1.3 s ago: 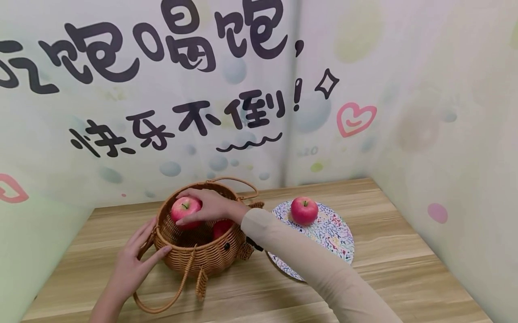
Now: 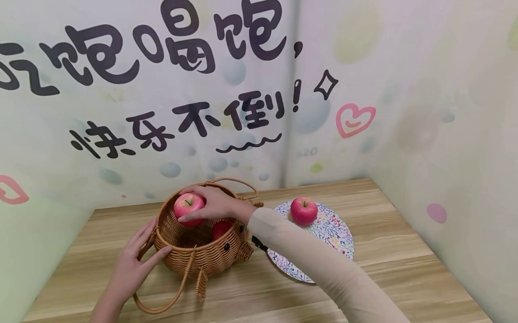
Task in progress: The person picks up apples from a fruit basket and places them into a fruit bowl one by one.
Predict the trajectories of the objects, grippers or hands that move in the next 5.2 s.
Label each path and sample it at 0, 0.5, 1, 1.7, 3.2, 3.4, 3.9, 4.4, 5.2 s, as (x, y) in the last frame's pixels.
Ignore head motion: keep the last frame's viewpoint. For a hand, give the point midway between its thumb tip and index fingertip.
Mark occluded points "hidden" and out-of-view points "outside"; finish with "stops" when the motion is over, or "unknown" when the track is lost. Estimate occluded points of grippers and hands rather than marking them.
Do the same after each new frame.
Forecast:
red apple: (189, 209) (191, 208) (193, 206) (196, 205) (207, 200) (209, 199) (215, 198) (220, 198) (230, 197)
right hand: (180, 206) (182, 204) (184, 202) (188, 201) (197, 197) (200, 196) (205, 194) (210, 194) (220, 193)

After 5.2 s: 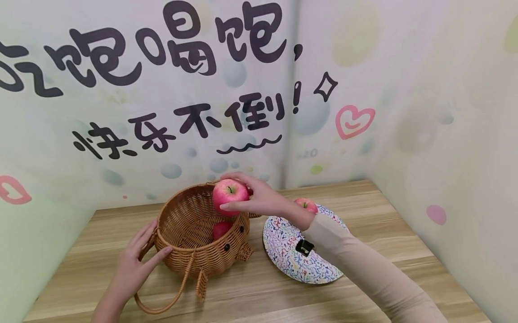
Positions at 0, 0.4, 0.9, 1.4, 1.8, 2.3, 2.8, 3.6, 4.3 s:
red apple: (231, 197) (235, 198) (243, 198) (249, 197) (256, 197) (261, 199) (266, 202) (271, 205) (274, 208)
right hand: (220, 193) (226, 193) (233, 194) (240, 192) (247, 192) (251, 194) (256, 196) (262, 200) (266, 202)

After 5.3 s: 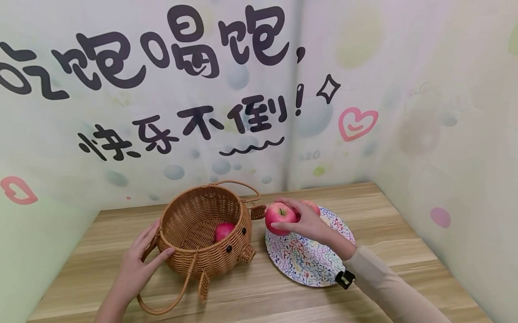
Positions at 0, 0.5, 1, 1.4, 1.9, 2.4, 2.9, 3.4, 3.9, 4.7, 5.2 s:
red apple: (281, 218) (282, 223) (282, 227) (283, 231) (284, 235) stops
right hand: (274, 212) (275, 217) (275, 222) (276, 226) (276, 230) (276, 232) (276, 232) (277, 231) (279, 228) (278, 216) (274, 210)

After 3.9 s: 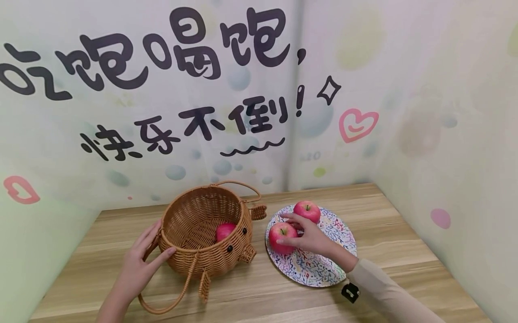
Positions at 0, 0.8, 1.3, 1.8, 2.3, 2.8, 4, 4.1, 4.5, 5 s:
right hand: (279, 228) (278, 216) (275, 211) (270, 206) (264, 202) (257, 200) (239, 197) (238, 197) (231, 196) (225, 194)

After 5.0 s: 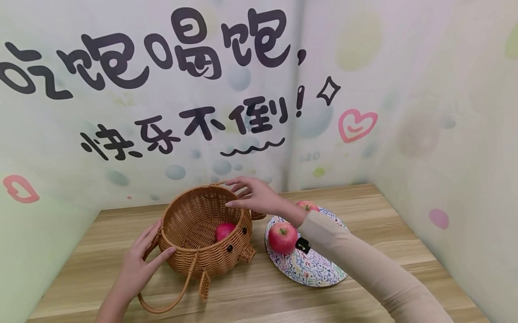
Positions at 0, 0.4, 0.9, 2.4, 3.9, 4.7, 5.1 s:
red apple: (227, 233) (227, 233) (227, 233) (227, 233) (218, 232) (215, 235) (212, 233)
right hand: (225, 194) (218, 195) (209, 200) (197, 216) (204, 228) (197, 234) (200, 237)

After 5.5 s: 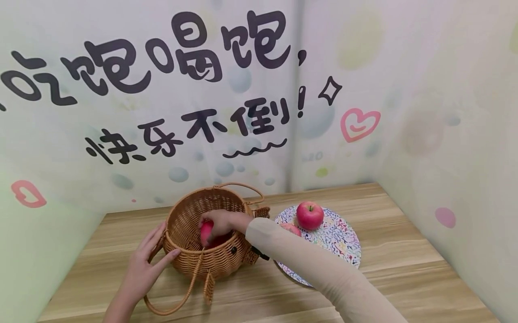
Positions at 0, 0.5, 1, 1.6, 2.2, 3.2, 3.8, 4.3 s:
red apple: (214, 233) (210, 231) (208, 230) (206, 226) (206, 222) (205, 218) (205, 215) (204, 212)
right hand: (202, 234) (199, 230) (196, 229) (196, 225) (196, 221) (194, 216) (195, 213) (194, 210)

